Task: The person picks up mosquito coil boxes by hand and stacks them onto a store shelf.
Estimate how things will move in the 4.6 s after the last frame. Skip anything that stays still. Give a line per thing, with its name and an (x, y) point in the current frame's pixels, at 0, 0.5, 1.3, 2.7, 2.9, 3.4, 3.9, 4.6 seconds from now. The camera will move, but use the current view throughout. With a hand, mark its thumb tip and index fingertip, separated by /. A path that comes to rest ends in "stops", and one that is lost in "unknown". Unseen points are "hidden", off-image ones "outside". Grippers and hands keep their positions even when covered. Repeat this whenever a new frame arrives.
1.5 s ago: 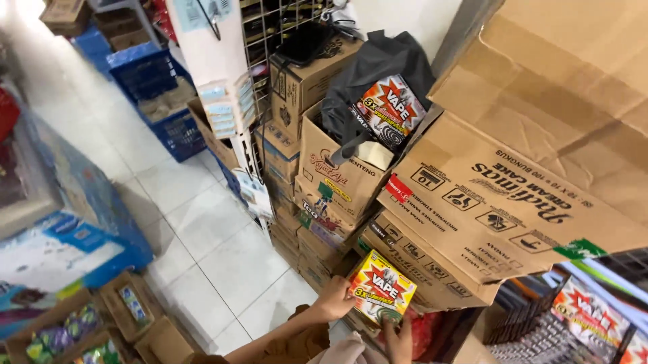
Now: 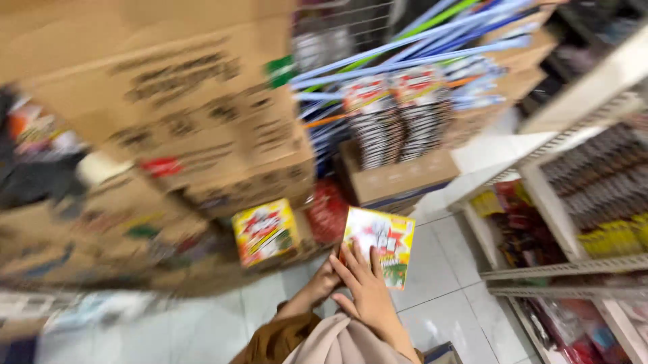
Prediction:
yellow VAPE mosquito coil box: (378, 248) (466, 247) outside outside outside outside stops
left hand: (349, 271)/(346, 240) (437, 258)/(436, 243) (632, 183)/(634, 160) outside outside (644, 164)/outside (461, 255)/(456, 242) (378, 290)/(370, 276)
right hand: (336, 294)/(340, 254) (509, 277)/(528, 255) (640, 216)/outside outside outside outside (498, 223)/(488, 216) (390, 248)/(380, 245)

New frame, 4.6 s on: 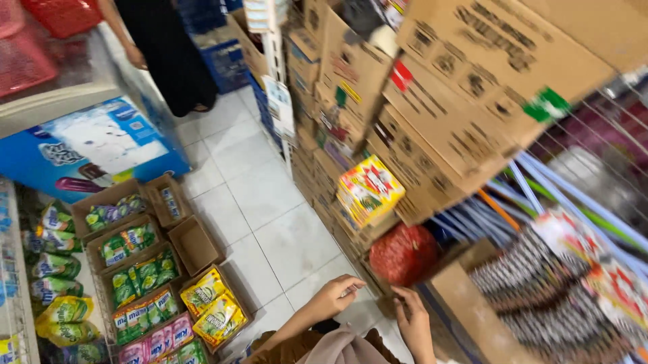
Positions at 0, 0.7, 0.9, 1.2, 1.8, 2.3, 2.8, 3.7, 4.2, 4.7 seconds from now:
yellow VAPE mosquito coil box: (371, 188) (364, 194) (366, 200) (357, 204) (355, 207) (369, 256) outside outside outside outside
left hand: (353, 294)/(363, 284) (339, 199)/(336, 182) (343, 204)/(341, 192) (333, 200)/(333, 195) (329, 202)/(350, 192) (346, 244)/(371, 244) (401, 346)/(426, 346) outside outside outside
right hand: (396, 301)/(395, 290) (375, 225)/(389, 209) (368, 221)/(377, 212) (362, 216)/(377, 211) (357, 224)/(381, 230) (375, 262)/(408, 277) outside outside outside outside

